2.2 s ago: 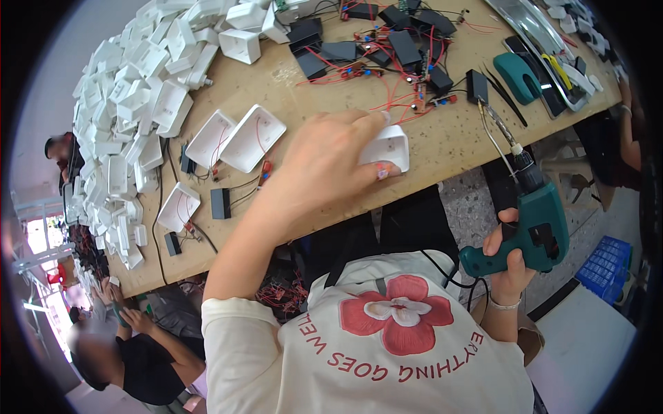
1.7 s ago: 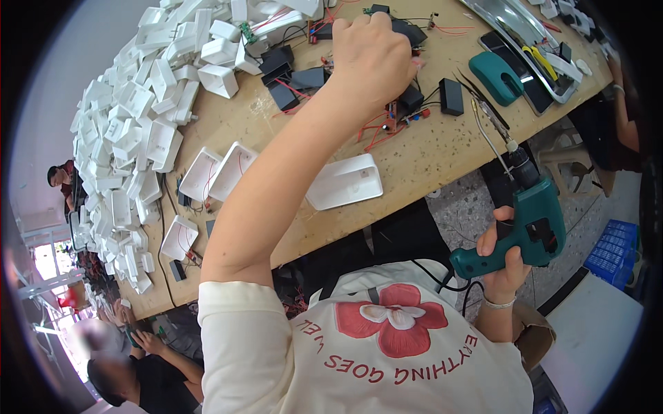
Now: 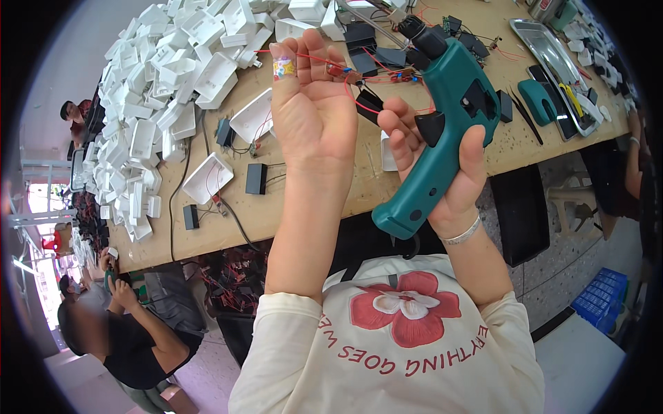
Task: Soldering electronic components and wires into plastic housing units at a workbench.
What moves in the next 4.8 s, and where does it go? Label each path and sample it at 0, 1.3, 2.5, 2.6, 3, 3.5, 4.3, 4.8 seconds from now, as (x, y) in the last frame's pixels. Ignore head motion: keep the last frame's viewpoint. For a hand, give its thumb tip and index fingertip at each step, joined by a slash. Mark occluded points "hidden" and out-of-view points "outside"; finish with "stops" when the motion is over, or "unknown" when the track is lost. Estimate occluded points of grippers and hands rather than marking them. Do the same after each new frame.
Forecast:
teal soldering gun: (454, 114) (491, 159) (532, 213) (531, 233) (513, 239) (509, 228) stops
white plastic housing: (388, 152) (388, 152) (424, 138) (425, 137) (426, 135) stops
black box with wired circuit board: (368, 103) (326, 192) (326, 192) (326, 190) (327, 191) (330, 189) (335, 187) (329, 189)
left hand: (269, 48)/(289, 44) (423, 189)/(428, 173) (415, 158)/(412, 148) (415, 155)/(411, 146) (415, 151)/(410, 142) (419, 152)/(419, 144) (433, 136)/(430, 132) (420, 154)/(420, 145)
right hand: (490, 127)/(414, 84) (498, 174)/(473, 138) (521, 241)/(515, 194) (514, 262)/(513, 219) (489, 269)/(494, 230) (483, 259)/(489, 224) (475, 263)/(483, 241) (474, 262)/(482, 240)

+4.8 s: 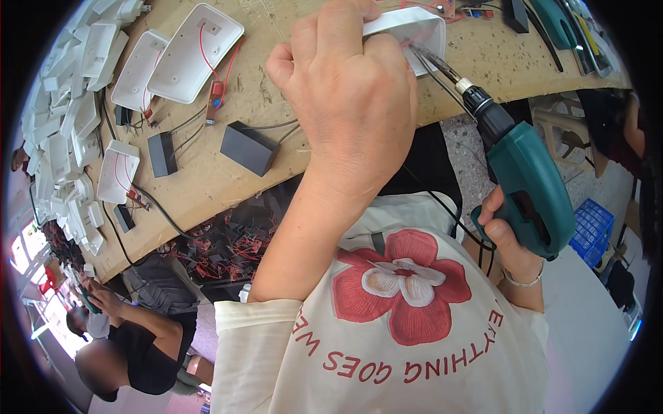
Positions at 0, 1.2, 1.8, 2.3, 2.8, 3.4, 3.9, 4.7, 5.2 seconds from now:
teal soldering gun: (526, 184) (528, 187) (541, 209) (572, 188) (525, 101) (515, 91) (520, 90) (544, 203) (532, 178)
white plastic housing: (408, 38) (405, 38) (406, 39) (397, 40) (399, 45) (388, 37) (388, 37) (406, 39) (405, 37)
left hand: (391, 67)/(390, 53) (410, 38)/(402, 35) (410, 40)/(402, 38) (405, 63)/(408, 48) (394, 96)/(399, 74) (396, 88)/(410, 80) (402, 100)/(411, 87) (381, 59)/(379, 47) (383, 56)/(379, 46)
right hand: (480, 229)/(491, 197) (491, 235)/(498, 165) (503, 254)/(506, 187) (551, 249)/(539, 149) (553, 148)/(482, 55) (542, 122)/(468, 54) (544, 119)/(470, 61) (520, 255)/(506, 178) (496, 226)/(497, 161)

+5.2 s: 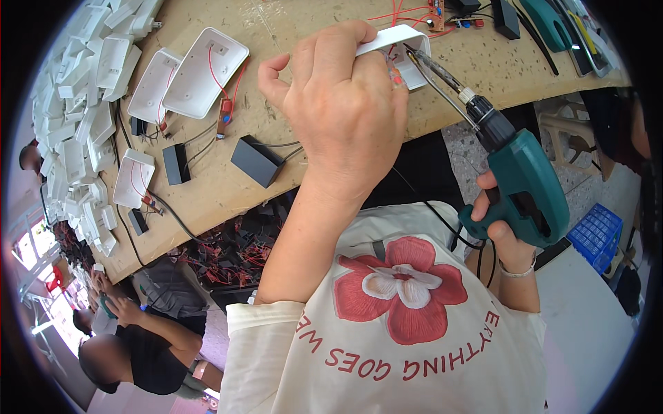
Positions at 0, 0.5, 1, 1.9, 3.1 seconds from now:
left hand: (378, 73)/(373, 63) (380, 78)/(374, 72) (376, 75)/(375, 64) (383, 77)/(377, 67) (398, 50)/(390, 51)
right hand: (489, 232)/(492, 169) (488, 228)/(485, 176) (477, 223)/(487, 191) (470, 231)/(502, 160) (475, 239)/(492, 163)

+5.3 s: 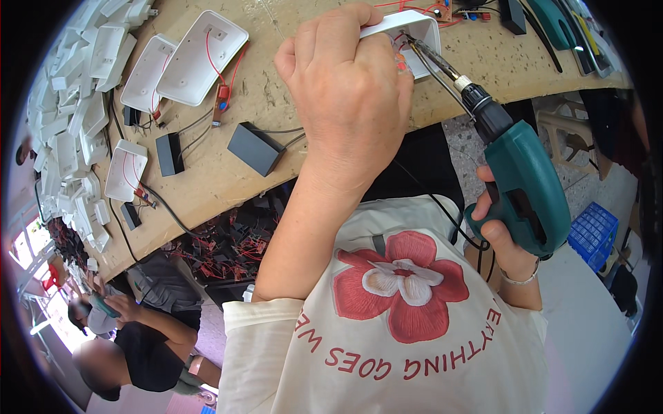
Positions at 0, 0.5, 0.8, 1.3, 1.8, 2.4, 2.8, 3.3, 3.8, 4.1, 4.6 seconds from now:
teal soldering gun: (523, 182) (522, 189) (526, 187) (521, 181) (522, 187) (520, 185) (523, 192) (541, 210) (554, 205) (556, 213) (558, 201)
white plastic housing: (404, 40) (405, 40) (405, 41) (405, 40) (404, 40) (403, 41) (404, 40) (404, 42) (404, 50) (357, 35) (72, 185)
black box with wired circuit board: (255, 148) (255, 147) (256, 148) (255, 148) (256, 148) (256, 149) (255, 148) (257, 146) (265, 142) (247, 154) (97, 267)
left hand: (408, 39)/(404, 36) (404, 39)/(399, 36) (406, 41)/(399, 36) (408, 37)/(404, 34) (407, 37)/(402, 34) (407, 38)/(401, 35) (404, 37)/(399, 34) (394, 59)/(388, 44) (384, 92)/(371, 26) (330, 83)/(289, 22) (94, 210)/(73, 186)
right hand: (479, 236)/(496, 161) (476, 247)/(494, 171) (480, 243)/(493, 169) (475, 230)/(489, 159) (477, 236)/(491, 164) (473, 240)/(486, 167) (476, 243)/(490, 173) (494, 262)/(505, 184) (514, 248)/(524, 175) (521, 248)/(539, 176) (519, 238)/(536, 169)

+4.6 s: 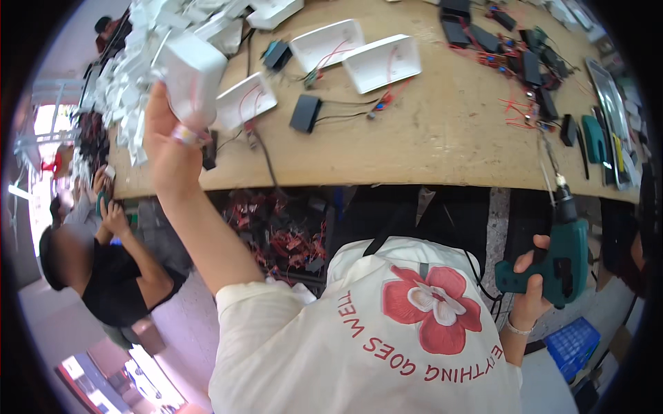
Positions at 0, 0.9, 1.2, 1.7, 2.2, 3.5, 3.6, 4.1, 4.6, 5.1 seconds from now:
teal soldering gun: (562, 257) (615, 261) (590, 277) (572, 287) (581, 283) (568, 186) (545, 186) (582, 181) (570, 176) (574, 197)
white plastic housing: (193, 75) (227, 93) (238, 99) stops
white plastic housing: hidden (627, 164) (627, 164) (619, 160) hidden (499, 114) (494, 112) (511, 103) (519, 101) (509, 119)
black box with wired circuit board: hidden (633, 158) (633, 158) (633, 158) hidden (456, 140) (450, 134) (459, 142) (468, 150) hidden
left hand: (193, 113)/(178, 80) (310, 80)/(301, 34) (613, 164)/(621, 147) (614, 167)/(613, 151) unknown
right hand: (533, 277)/(551, 236) (608, 271)/(611, 239) (590, 285)/(594, 261) (569, 294)/(571, 276) (578, 289)/(580, 266) (575, 208)/(546, 147) (556, 214)/(530, 150) (592, 202)/(571, 149) (575, 203)/(557, 142) (586, 218)/(563, 164)

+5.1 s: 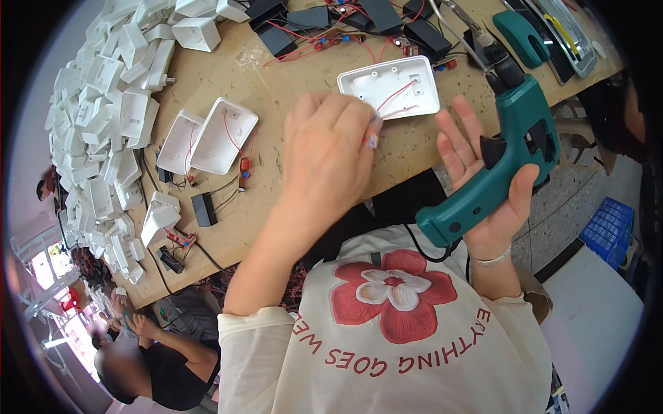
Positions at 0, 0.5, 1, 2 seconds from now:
teal soldering gun: (522, 140) (530, 139) (518, 137) (545, 220)
white plastic housing: (390, 89) (390, 84) (407, 102) (422, 107)
left hand: (367, 129)/(368, 120) (371, 134)/(383, 106) (389, 134)/(394, 111) (410, 124)/(403, 110)
right hand: (547, 166)/(493, 100) (546, 180)/(496, 85) (539, 172)/(479, 99) (533, 259)/(519, 182)

